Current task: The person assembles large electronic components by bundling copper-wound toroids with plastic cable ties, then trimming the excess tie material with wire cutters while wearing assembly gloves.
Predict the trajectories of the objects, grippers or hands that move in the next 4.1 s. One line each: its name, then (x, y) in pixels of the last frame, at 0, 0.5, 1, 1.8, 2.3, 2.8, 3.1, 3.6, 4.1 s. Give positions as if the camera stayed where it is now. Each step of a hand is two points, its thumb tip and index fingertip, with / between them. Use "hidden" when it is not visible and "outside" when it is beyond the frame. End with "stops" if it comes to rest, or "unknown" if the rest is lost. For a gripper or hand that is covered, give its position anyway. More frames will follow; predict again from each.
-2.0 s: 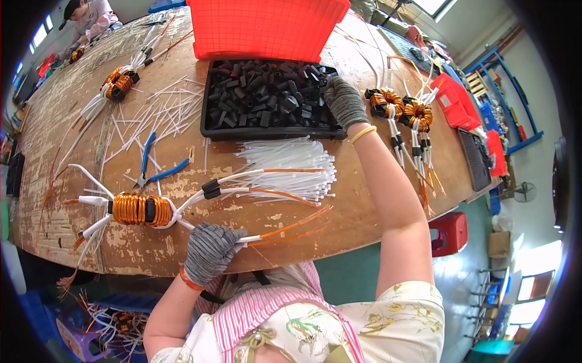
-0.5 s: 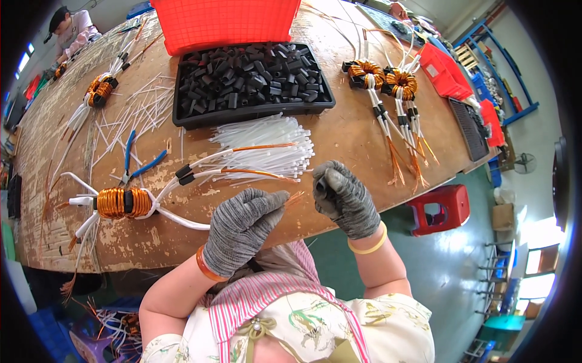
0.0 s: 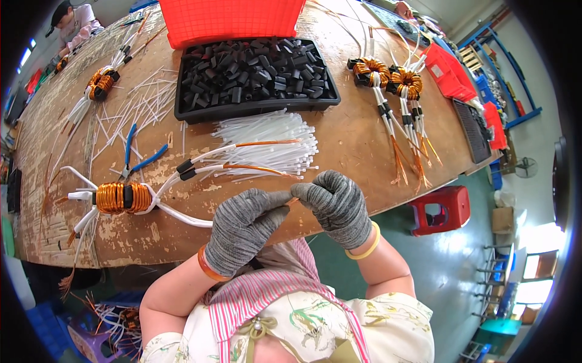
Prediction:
small black ferrite sleeve: (324, 183) (322, 180) (321, 177) (309, 186) (293, 196) (281, 201) (278, 205) (264, 215) (230, 226)
left hand: (284, 215)/(288, 198) (284, 216)/(290, 205) (281, 211)/(290, 199) (282, 212)/(289, 198) (283, 214)/(285, 201) (273, 218)/(264, 208) (266, 221)/(262, 208) (248, 233)/(247, 213) (210, 233)/(211, 217)
right hand: (309, 200)/(295, 188) (307, 198)/(305, 190) (332, 173)/(320, 168) (320, 177)/(308, 174) (299, 192)/(293, 186) (279, 209)/(280, 192) (280, 213)/(279, 196) (264, 226)/(261, 208) (235, 234)/(229, 221)

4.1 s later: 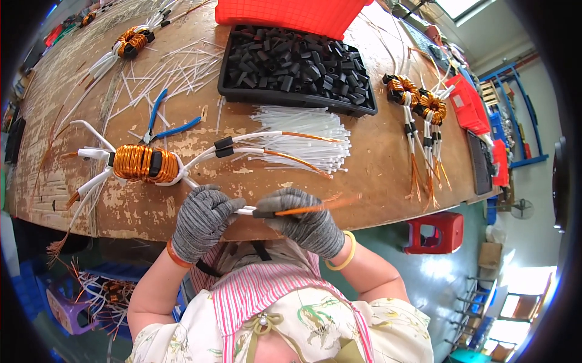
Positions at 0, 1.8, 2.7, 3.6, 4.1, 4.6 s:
small black ferrite sleeve: (264, 213) (212, 208) stops
left hand: (234, 217)/(240, 201) (214, 211)/(214, 192) (303, 206)/(308, 193) (314, 203)/(318, 190) (321, 205)/(326, 191) (319, 200)/(323, 191)
right hand: (267, 222)/(263, 208) (287, 198)/(278, 189) (348, 181)/(332, 194) (368, 177)/(352, 160) (336, 195)/(337, 185) (371, 165)/(352, 167)

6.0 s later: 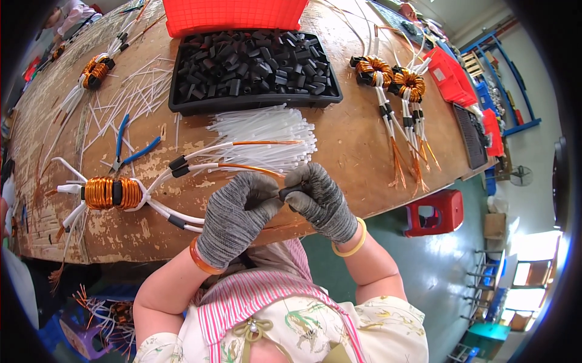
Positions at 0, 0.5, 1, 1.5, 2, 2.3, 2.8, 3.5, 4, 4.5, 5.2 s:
copper-wound toroid with white leads: (112, 193) (112, 193) (112, 193) (112, 193) (112, 193) (112, 193) (114, 197) (114, 196) (123, 176) (139, 161) (136, 166)
small black ferrite sleeve: (176, 221) (176, 221) (176, 221) (176, 221) (176, 221) (176, 221) (176, 221) (176, 221) (159, 237) (176, 230) (175, 227)
small black ferrite sleeve: (290, 192) (271, 199) (248, 209) (232, 215) (213, 224) (192, 223) (185, 228) (178, 229) (159, 237) (174, 220) (177, 219)
left hand: (276, 204)/(274, 186) (244, 220)/(241, 208) (204, 212)/(203, 196) (203, 224)/(199, 215) (172, 219)/(169, 194) (129, 185)/(118, 175) (128, 188)/(119, 181) (127, 183)/(119, 181) (131, 159)/(127, 162) (170, 145)/(161, 143) (172, 234)/(186, 229)
right hand: (292, 191)/(289, 177) (305, 178)/(283, 165) (245, 219)/(241, 206) (232, 229)/(226, 214) (216, 232)/(211, 222) (202, 232)/(194, 224) (200, 239)/(184, 228) (227, 231)/(207, 214) (220, 276)/(214, 268) (219, 276)/(218, 266) (173, 219)/(183, 221)

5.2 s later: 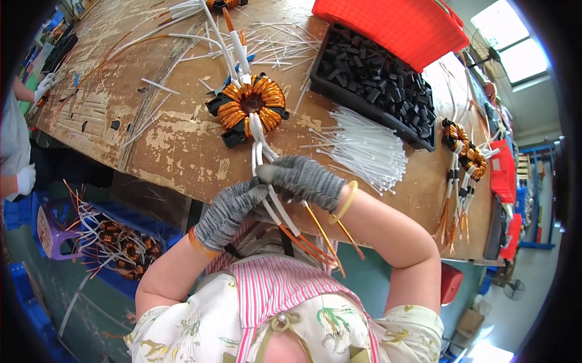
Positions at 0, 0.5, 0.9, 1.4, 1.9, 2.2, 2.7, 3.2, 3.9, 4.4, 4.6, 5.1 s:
bunch of white cable ties: hidden hidden hidden hidden hidden (377, 150) (338, 174) (385, 191) (369, 143) (317, 123) (307, 116) (290, 121)
white cable tie: hidden hidden hidden hidden hidden hidden hidden (296, 116) (303, 106) (271, 156) (265, 157) (263, 165)
left hand: (259, 189)/(270, 190) (252, 191)/(260, 198) (254, 191)/(262, 197) (234, 177)/(240, 184) unknown
right hand: (266, 175)/(268, 182) (270, 183)/(267, 192) (274, 183)/(268, 190) (362, 174)/(367, 157) (378, 161)/(378, 152) (377, 172)/(371, 167) (352, 197)/(347, 188) (381, 190)/(377, 181) (345, 176)/(336, 149) (286, 142)/(274, 137) (284, 140)/(270, 140) (280, 140)/(277, 141)

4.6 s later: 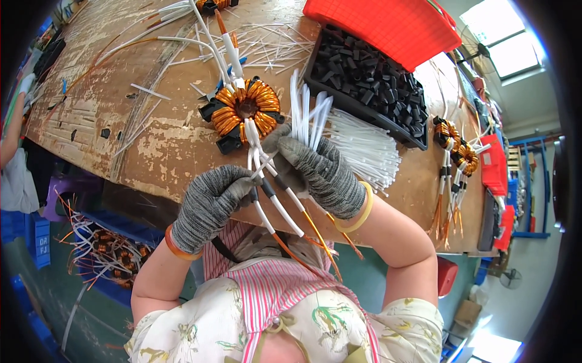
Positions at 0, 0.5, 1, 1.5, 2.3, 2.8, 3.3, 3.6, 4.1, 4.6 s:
bunch of white cable ties: (307, 123) (288, 126) (294, 134) (275, 135) (254, 150) (251, 145) (251, 169) (233, 190) (326, 153) (322, 156)
white cable tie: (266, 164) (261, 172) (255, 178) (248, 180) (245, 181) (240, 178) (217, 178) (213, 179) (206, 180) (206, 180)
left hand: (247, 183)/(257, 180) (252, 188)/(258, 200) (246, 191)/(246, 183) (241, 189)/(238, 182) (240, 189)/(238, 182) (236, 185)/(232, 176) (195, 181)/(200, 183) (203, 182)/(210, 186) (241, 230)/(232, 216) (252, 204)/(253, 189)
right hand: (284, 147)/(269, 147) (279, 146)/(275, 147) (280, 149)/(272, 156) (256, 162)/(254, 155) (265, 180)/(264, 168) (246, 178)/(241, 168) (261, 182)/(252, 169) (256, 189)/(253, 179) (317, 138)/(283, 145) (287, 173)/(273, 177)

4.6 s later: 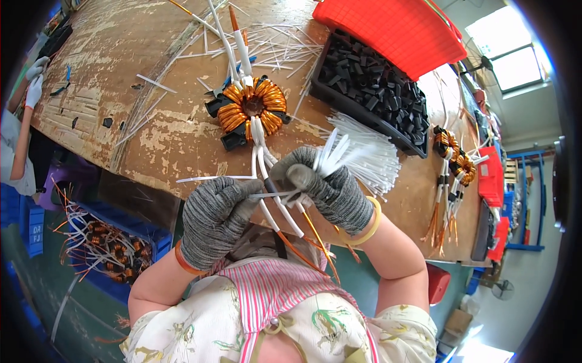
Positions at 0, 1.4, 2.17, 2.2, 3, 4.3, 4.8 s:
small black ferrite sleeve: (256, 189) (256, 189) (256, 189) (256, 189) (256, 189) (256, 189) (236, 191)
bunch of white cable ties: (329, 157) (302, 164) (268, 185) (268, 185) (267, 186) (276, 210) (285, 196)
white cable tie: (271, 194) (264, 196) (254, 201) (254, 201) (253, 203) (201, 206) (201, 206)
left hand: (256, 201)/(258, 186) (251, 211)/(249, 201) (252, 211)/(249, 200) (253, 211)/(249, 200) (251, 211)/(248, 201) (219, 239)/(213, 220) (249, 235)/(254, 223)
right hand: (295, 171)/(279, 176) (280, 188)/(274, 177) (279, 202)/(272, 179) (279, 201)/(271, 178) (268, 202)/(262, 184) (276, 206)/(274, 187) (288, 205)/(284, 196)

